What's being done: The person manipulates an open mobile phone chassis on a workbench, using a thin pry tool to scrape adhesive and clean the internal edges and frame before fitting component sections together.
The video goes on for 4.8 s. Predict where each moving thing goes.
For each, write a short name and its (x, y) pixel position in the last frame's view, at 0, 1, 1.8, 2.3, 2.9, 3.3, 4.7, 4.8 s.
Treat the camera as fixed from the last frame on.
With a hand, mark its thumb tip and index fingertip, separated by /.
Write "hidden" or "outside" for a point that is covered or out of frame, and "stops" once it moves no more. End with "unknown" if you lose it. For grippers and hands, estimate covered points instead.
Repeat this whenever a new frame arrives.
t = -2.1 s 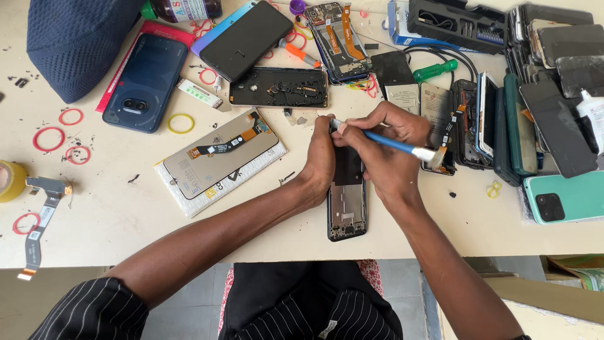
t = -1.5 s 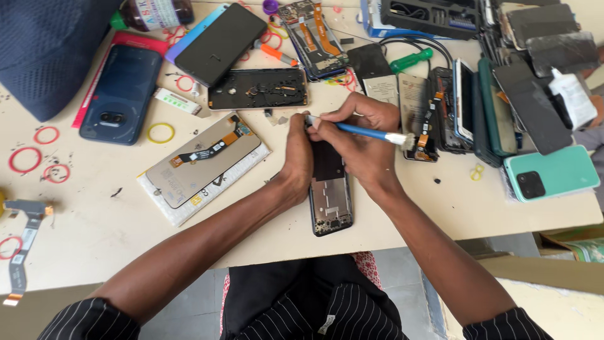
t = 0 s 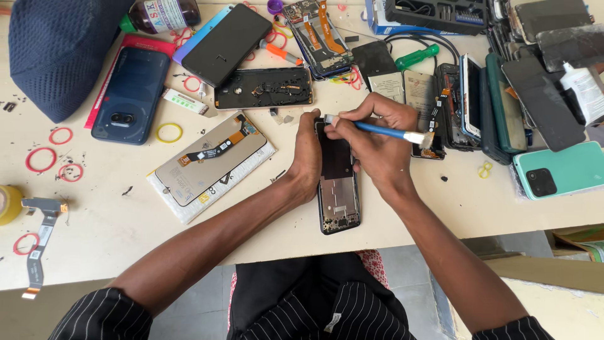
open black phone chassis: (337, 177) (336, 177) (336, 170) (334, 172) (337, 172) (350, 173) (331, 180) (335, 182)
blue-handled pry tool: (377, 129) (366, 133) (398, 128) (368, 130) (389, 107) (408, 113) (364, 133) (365, 136)
left hand: (314, 113)/(339, 130) (313, 112)/(345, 128) (312, 109)/(355, 122) (302, 99)/(339, 117) (331, 105)/(339, 119) (350, 111)/(354, 118) (295, 111)/(326, 126) (291, 108)/(327, 114)
right hand: (337, 115)/(345, 122) (327, 119)/(334, 120) (365, 106)/(364, 114) (328, 123)/(334, 116) (361, 105)/(361, 103) (381, 108)/(380, 107) (322, 124)/(326, 122) (324, 125)/(327, 124)

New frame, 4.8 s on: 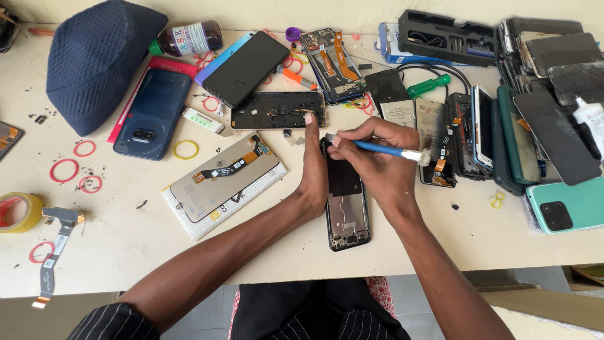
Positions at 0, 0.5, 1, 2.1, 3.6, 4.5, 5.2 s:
open black phone chassis: (345, 193) (346, 195) (340, 192) (342, 187) (365, 255) stops
blue-handled pry tool: (377, 148) (373, 145) (366, 146) (408, 132) (392, 170) (380, 217) (380, 217)
dark blue smartphone: (152, 113) (152, 113) (152, 113) (152, 113) (186, 114) (253, 165) (142, 110)
left hand: (305, 120)/(338, 128) (302, 117)/(345, 138) (298, 115)/(344, 129) (296, 104)/(373, 128) (215, 107)/(198, 79) (292, 145)/(282, 137) (304, 166)/(303, 140)
right hand: (337, 137)/(340, 136) (333, 136)/(336, 137) (331, 135)/(333, 135) (396, 113)/(384, 122) (372, 145)/(358, 130) (361, 153)/(366, 108) (377, 149)/(370, 141)

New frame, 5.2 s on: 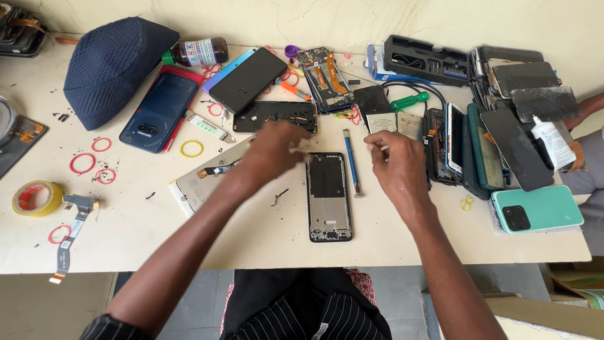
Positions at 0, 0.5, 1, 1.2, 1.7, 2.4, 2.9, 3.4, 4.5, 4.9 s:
open black phone chassis: (328, 196) (349, 188) (350, 175) (355, 165) (353, 178) stops
blue-handled pry tool: (352, 162) (373, 140) (409, 95) (408, 97) (391, 114) (372, 118) (371, 118) (370, 116) (368, 119) (365, 122)
left hand: (308, 157)/(308, 136) (337, 171)/(316, 145) (345, 166)/(335, 134) (355, 156)/(353, 137) (349, 160)/(348, 146) (349, 163)/(336, 142) stops
right hand: (371, 146)/(366, 139) (368, 148)/(376, 138) (404, 129)/(389, 121) (409, 111)/(390, 111) (362, 138)/(363, 130) (352, 143)/(353, 138) stops

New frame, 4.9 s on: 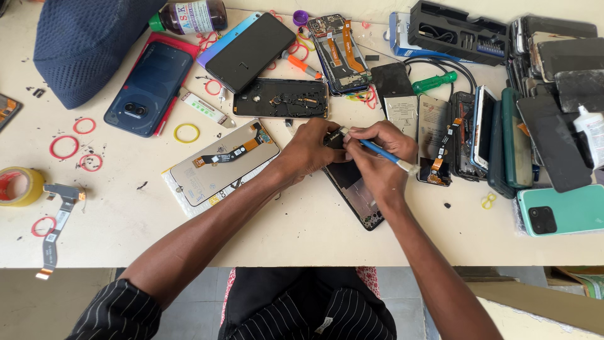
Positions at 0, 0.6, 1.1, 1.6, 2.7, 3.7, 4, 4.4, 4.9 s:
open black phone chassis: (353, 180) (354, 180) (352, 180) (352, 180) (354, 180) (355, 169) (359, 153) (359, 160) (359, 161)
blue-handled pry tool: (378, 150) (380, 149) (376, 152) (379, 152) (379, 150) (412, 142) (419, 134) (406, 137) (400, 141)
left hand: (348, 160)/(334, 133) (351, 160)/(332, 132) (348, 160)/(336, 133) (349, 159)/(336, 135) (348, 161)/(338, 136) (348, 150)/(344, 133) (335, 146)/(339, 126) (355, 150)/(358, 134) (354, 153)/(355, 146)
right hand: (352, 141)/(354, 137) (353, 138)/(355, 136) (350, 140)/(354, 137) (349, 139)/(356, 138) (349, 138)/(355, 137) (401, 110)/(389, 106) (463, 107)/(403, 125) (439, 108)/(393, 133) (429, 109)/(386, 138)

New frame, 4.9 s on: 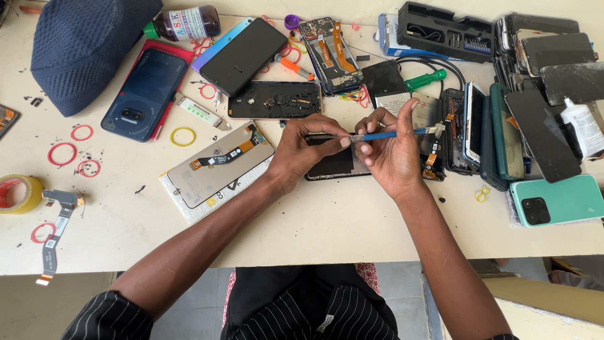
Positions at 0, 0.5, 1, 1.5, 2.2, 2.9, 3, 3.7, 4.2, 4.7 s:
open black phone chassis: (353, 155) (355, 155) (349, 160) (338, 160) (332, 149) stops
blue-handled pry tool: (393, 134) (396, 129) (390, 121) (393, 128) (382, 160) (341, 189) (340, 189) (343, 185) (339, 200) (345, 187)
left hand: (347, 147)/(349, 140) (318, 108)/(335, 124) (341, 131)/(356, 125) (329, 135)/(357, 120) (317, 106)/(347, 96) (321, 109)/(349, 95) (317, 111)/(346, 99) (322, 113)/(344, 103) (326, 114)/(349, 106) (322, 117)/(344, 108)
right hand: (419, 102)/(378, 132) (423, 93)/(388, 125) (421, 82)/(380, 119) (410, 91)/(373, 129) (346, 150)/(350, 141) (308, 189)/(311, 182) (307, 187)/(310, 183) (313, 184)/(316, 177) (311, 193)/(314, 190) (315, 178)/(318, 174)

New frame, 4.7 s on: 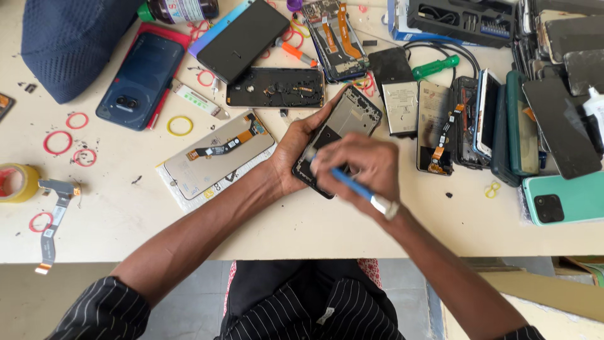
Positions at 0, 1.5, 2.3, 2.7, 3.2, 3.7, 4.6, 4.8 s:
blue-handled pry tool: (349, 182) (364, 159) (363, 158) (367, 158) (365, 164) (384, 146) (384, 145) (399, 126)
left hand: (327, 107)/(350, 96) (332, 103)/(352, 123) (329, 107)/(352, 119) (330, 107)/(352, 122) (330, 107)/(355, 122) (332, 111)/(357, 123) (334, 107)/(363, 120) (335, 113)/(363, 118)
right hand: (318, 172)/(321, 168) (328, 152)/(331, 148) (330, 146)/(332, 141) (337, 141)/(339, 142) (335, 156)/(340, 154) (346, 135)/(348, 131) (358, 133)/(360, 131) (365, 105)/(370, 106)

